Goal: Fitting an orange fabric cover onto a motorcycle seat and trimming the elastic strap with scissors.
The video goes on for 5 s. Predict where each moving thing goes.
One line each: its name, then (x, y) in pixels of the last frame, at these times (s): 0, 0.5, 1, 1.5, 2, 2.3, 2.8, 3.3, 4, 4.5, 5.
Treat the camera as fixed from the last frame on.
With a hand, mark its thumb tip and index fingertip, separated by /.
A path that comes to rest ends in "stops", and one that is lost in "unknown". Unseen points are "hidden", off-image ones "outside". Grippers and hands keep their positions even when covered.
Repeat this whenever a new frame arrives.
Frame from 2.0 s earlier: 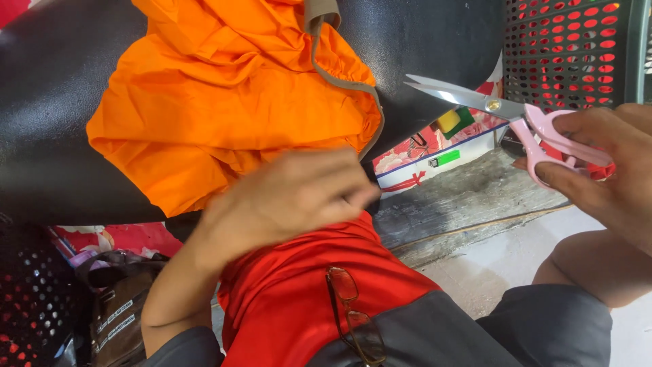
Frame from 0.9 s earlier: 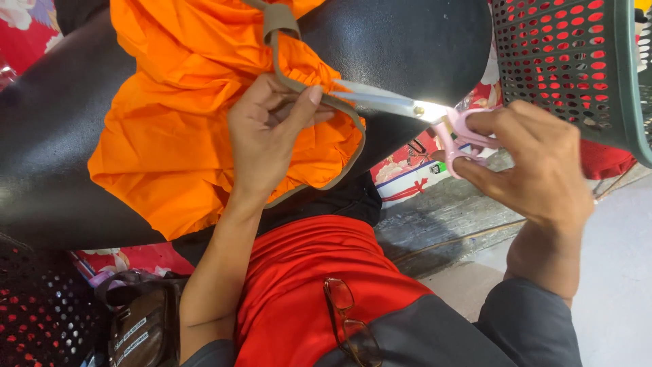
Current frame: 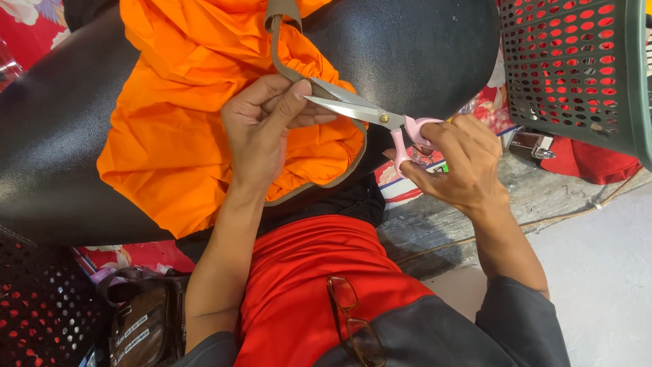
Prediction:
pink-handled scissors: (388, 119) (385, 118) (386, 120) (385, 120) (384, 120) (384, 119) (481, 113) (429, 135) (402, 120) (407, 116) (406, 114)
orange fabric seat cover: (216, 107) (213, 111) (210, 112) (212, 111) (212, 113) (213, 113) (208, 116) (215, 109) (206, 112) (201, 114) (197, 118)
left hand: (301, 93)/(308, 87) (298, 93)/(304, 86) (304, 99)/(307, 90) (303, 99)/(313, 90) (304, 100)/(313, 89) (305, 102)/(312, 91) (303, 99)/(307, 95) (319, 115)/(307, 95) (305, 109)/(298, 81) (302, 100)/(292, 71) (300, 97)/(291, 67)
right hand: (401, 149)/(422, 130) (401, 144)/(416, 132) (401, 150)/(418, 131) (398, 143)/(415, 133) (397, 144)/(416, 134) (398, 141)/(418, 133) (457, 175)/(485, 143) (442, 183)/(464, 136) (411, 156)/(437, 133) (431, 154)/(444, 136) (431, 152)/(441, 133)

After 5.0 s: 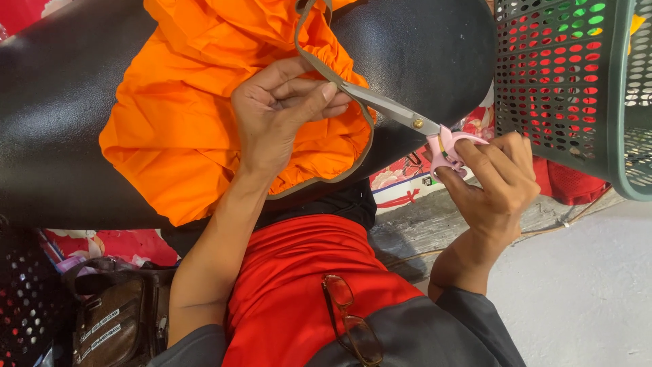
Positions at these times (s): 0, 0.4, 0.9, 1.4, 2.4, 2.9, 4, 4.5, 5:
pink-handled scissors: (421, 124) (434, 121) (426, 125) (422, 123) stops

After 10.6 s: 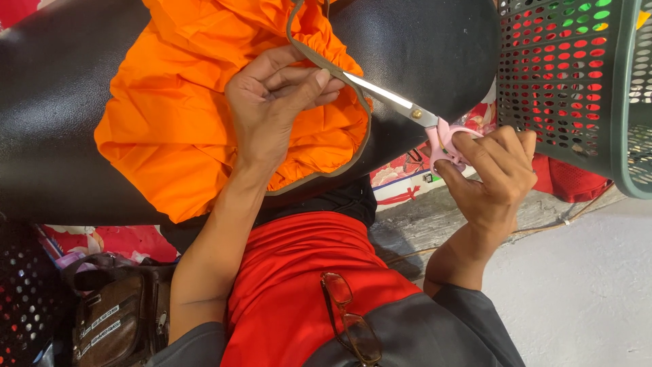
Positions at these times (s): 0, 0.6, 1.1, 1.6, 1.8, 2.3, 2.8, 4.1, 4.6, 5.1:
pink-handled scissors: (420, 115) (422, 117) (434, 116) (425, 120) (422, 119) (508, 102) (511, 164) (521, 138) stops
orange fabric seat cover: (219, 101) (219, 102) (219, 101) (219, 100) (219, 100) (218, 100) (242, 76) (283, 60) (381, 90) (397, 80)
left hand: (321, 79)/(314, 52) (322, 80)/(314, 53) (320, 78)/(313, 51) (318, 75)/(310, 52) (318, 75)/(310, 53) (315, 77)/(307, 55) (311, 71)/(305, 49) (322, 85)/(322, 71) (459, 157)/(453, 149) (486, 122)/(479, 119)
right hand: (440, 154)/(452, 137) (442, 157)/(454, 139) (447, 158)/(461, 136) (440, 163)/(455, 142) (438, 161)/(452, 140) (490, 149)/(520, 127) (493, 183)/(495, 180) (497, 132)/(513, 134) (620, 242)/(545, 229) (554, 167)/(493, 157)

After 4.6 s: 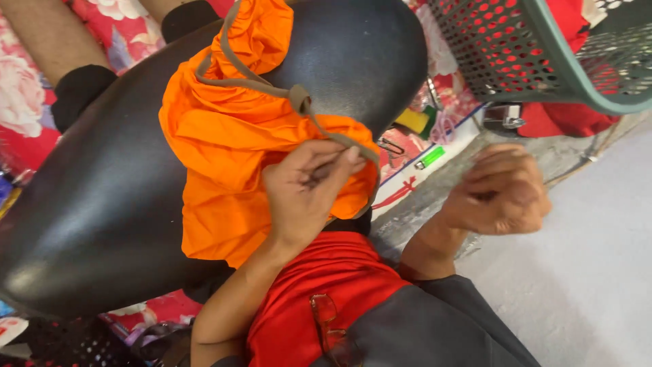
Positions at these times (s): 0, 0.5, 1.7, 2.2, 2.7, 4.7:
orange fabric seat cover: (250, 138) (263, 121) (252, 120) (254, 115) (248, 122) (398, 152)
left hand: (353, 162)/(348, 155) (367, 118)/(364, 116) (333, 114)/(330, 111) (336, 120)/(327, 110) (319, 118)/(330, 99) (267, 271)/(253, 259)
right hand: (533, 190)/(475, 194) (437, 139)/(387, 148) (352, 139)/(367, 115) (367, 129)/(366, 123) (370, 140)/(367, 130) unknown

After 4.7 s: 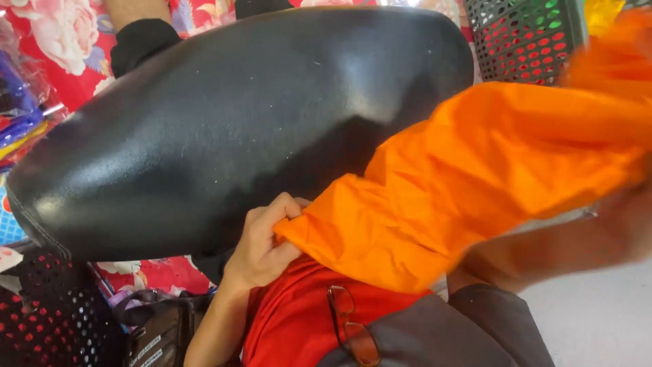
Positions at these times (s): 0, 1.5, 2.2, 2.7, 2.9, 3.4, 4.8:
orange fabric seat cover: (474, 168) (309, 160) (215, 166) (219, 143) (226, 141) (215, 131) (224, 118)
left hand: (307, 244)/(299, 229) (102, 223)/(105, 185) (28, 200)/(7, 175) (11, 196)/(23, 187) (117, 222)/(89, 232) (204, 169)/(211, 172) (267, 140)/(273, 127)

